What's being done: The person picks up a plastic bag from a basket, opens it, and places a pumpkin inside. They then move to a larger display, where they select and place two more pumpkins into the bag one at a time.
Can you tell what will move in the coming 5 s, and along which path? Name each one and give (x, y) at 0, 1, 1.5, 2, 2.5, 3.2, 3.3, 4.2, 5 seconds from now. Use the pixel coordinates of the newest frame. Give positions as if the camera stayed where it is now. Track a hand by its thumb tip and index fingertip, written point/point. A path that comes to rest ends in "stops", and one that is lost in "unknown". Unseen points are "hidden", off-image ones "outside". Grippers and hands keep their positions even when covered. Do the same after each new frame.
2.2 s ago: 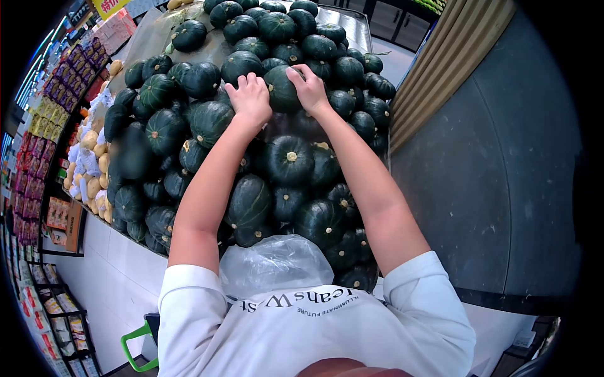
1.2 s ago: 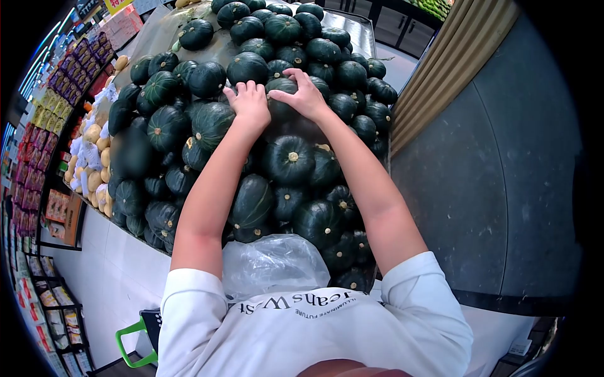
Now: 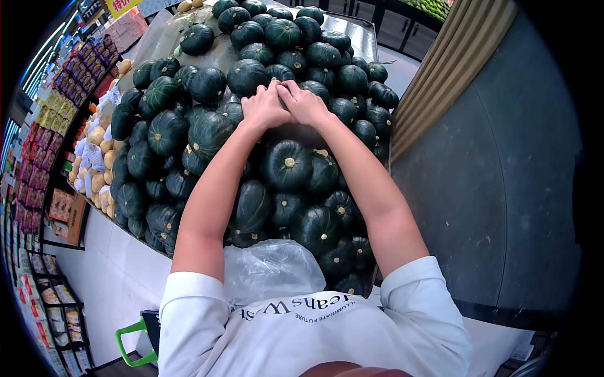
dark green pumpkin: (281, 107) (290, 105) (291, 110) (289, 111) (293, 115) (291, 112) (290, 108) (273, 113) (273, 113)
left hand: (291, 119)/(277, 84) (294, 121)/(280, 84) (283, 131)/(285, 88) (290, 125)/(278, 92) (289, 130)/(285, 99) (289, 130)/(286, 92) (293, 128)/(287, 91) (211, 162)/(210, 131) (157, 214)/(172, 186)
right hand: (279, 89)/(286, 86) (291, 97)/(291, 92) (294, 90)/(298, 102) (295, 91)/(298, 101) (292, 96)/(296, 102) (290, 94)/(290, 95) (291, 92)/(290, 87) (284, 242)/(282, 210) (183, 209)/(183, 178)

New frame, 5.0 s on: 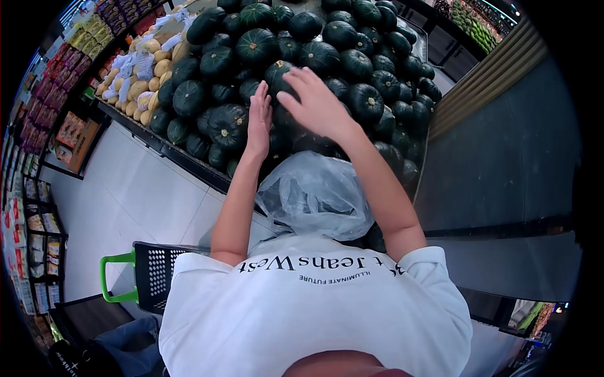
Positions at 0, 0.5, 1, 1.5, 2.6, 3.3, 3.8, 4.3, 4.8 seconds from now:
clear plastic bag: (313, 196) (313, 196) (313, 196) (313, 196) (295, 271) outside outside outside outside
left hand: (249, 95)/(264, 82) (236, 97)/(258, 81) (294, 64)/(304, 56) (291, 135)/(291, 103) (305, 294)/(322, 284) unknown
right hand: (283, 97)/(289, 74) (275, 122)/(265, 96) (304, 80)/(330, 58) (369, 101)/(378, 77) (326, 311)/(330, 290) unknown

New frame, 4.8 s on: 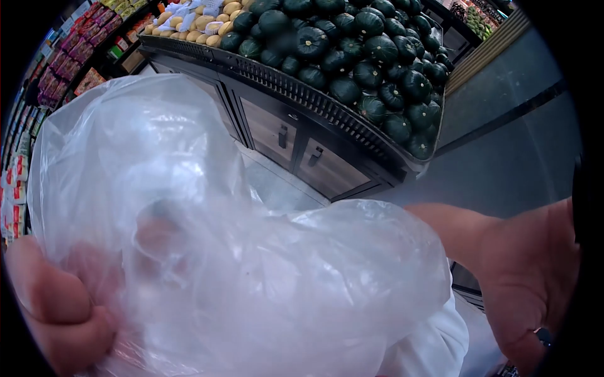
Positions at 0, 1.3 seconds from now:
clear plastic bag: (222, 245) (245, 212)

